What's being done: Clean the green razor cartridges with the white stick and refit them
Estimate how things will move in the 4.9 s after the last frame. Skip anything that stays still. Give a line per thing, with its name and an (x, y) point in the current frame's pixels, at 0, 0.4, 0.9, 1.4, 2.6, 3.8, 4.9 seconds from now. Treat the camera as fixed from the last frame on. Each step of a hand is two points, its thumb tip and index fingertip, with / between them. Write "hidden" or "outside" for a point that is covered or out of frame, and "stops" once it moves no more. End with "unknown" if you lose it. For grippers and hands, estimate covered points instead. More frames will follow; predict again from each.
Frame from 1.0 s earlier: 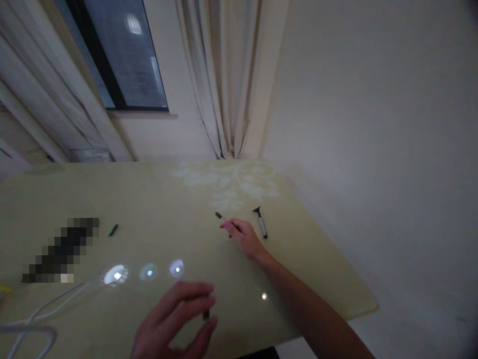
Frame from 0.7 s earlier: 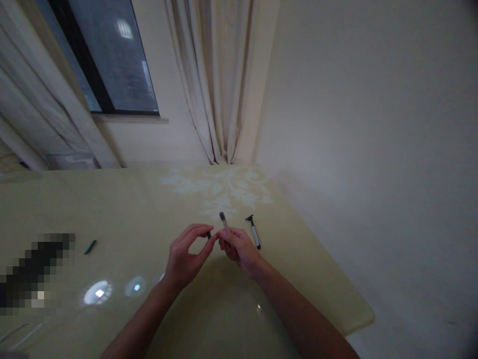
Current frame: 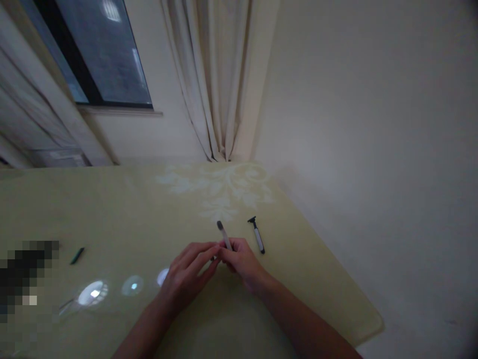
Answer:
white cleaning stick with dark bristles: (226, 237) (228, 235) (228, 237) (226, 240) (218, 244) (216, 251) (216, 252)
left hand: (214, 258)/(221, 248) (214, 256)/(212, 235) (215, 257)/(209, 236) (214, 255)/(213, 239) (211, 257)/(206, 240) stops
right hand: (210, 247)/(216, 257) (214, 245)/(219, 251) (213, 248)/(218, 253) (212, 248)/(212, 254) (221, 241)/(215, 251) (216, 253)/(212, 257) (216, 254)/(214, 267)

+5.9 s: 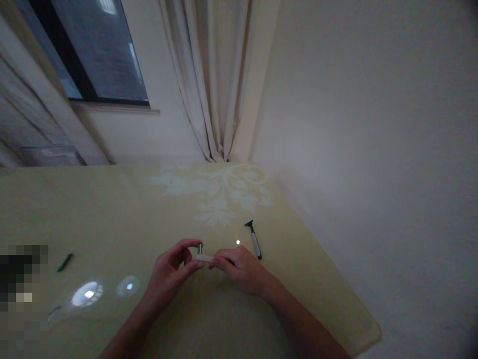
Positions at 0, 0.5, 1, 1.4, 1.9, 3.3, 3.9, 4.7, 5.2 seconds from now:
white cleaning stick with dark bristles: (211, 259) (214, 254) (211, 260) (211, 257) (211, 258) (211, 257) (216, 250) (211, 259) (212, 253)
right hand: (211, 261)/(210, 274) (213, 253)/(215, 269) (213, 257)/(226, 277) (213, 253)/(226, 272) (212, 253)/(225, 273) (214, 251)/(223, 273) (216, 248)/(225, 271) (214, 253)/(223, 274) (215, 252)/(223, 274)

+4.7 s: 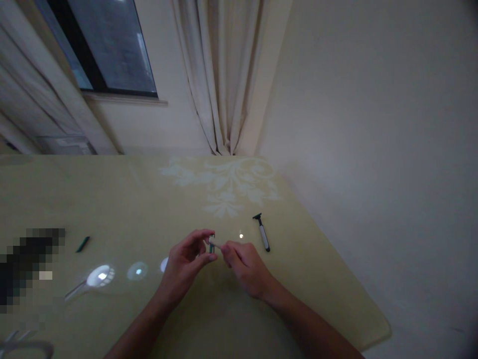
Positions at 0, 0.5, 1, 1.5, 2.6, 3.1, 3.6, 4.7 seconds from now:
white cleaning stick with dark bristles: (220, 247) (222, 242) (222, 245) (217, 254) (219, 247) (226, 239) (221, 245) (224, 241)

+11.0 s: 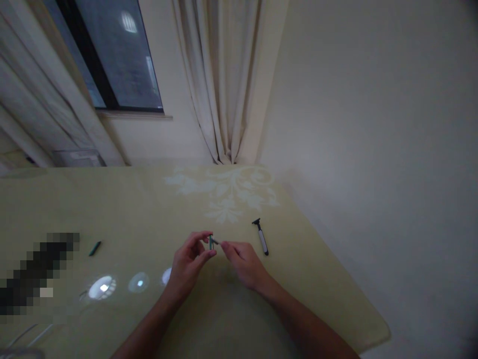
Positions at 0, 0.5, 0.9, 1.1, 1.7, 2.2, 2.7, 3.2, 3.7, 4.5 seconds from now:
white cleaning stick with dark bristles: (221, 244) (223, 250) (219, 253) (222, 245) (224, 243) (222, 251) (224, 245) (225, 243) (219, 254) (221, 249)

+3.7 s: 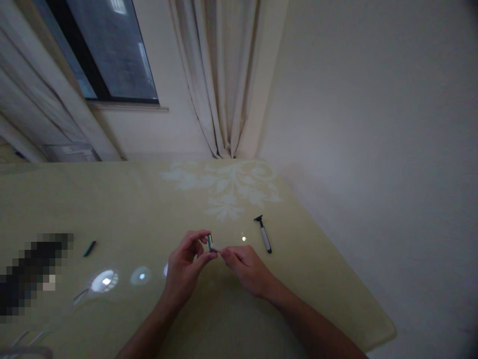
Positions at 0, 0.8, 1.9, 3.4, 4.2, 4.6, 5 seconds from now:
white cleaning stick with dark bristles: (221, 252) (223, 247) (228, 242) (225, 244) (223, 249) (222, 245) (225, 242)
right hand: (223, 247)/(234, 265) (224, 243)/(237, 262) (230, 238)/(227, 267) (229, 241)/(217, 260) (227, 243)/(215, 261) (225, 242)/(219, 253) (229, 239)/(220, 253)

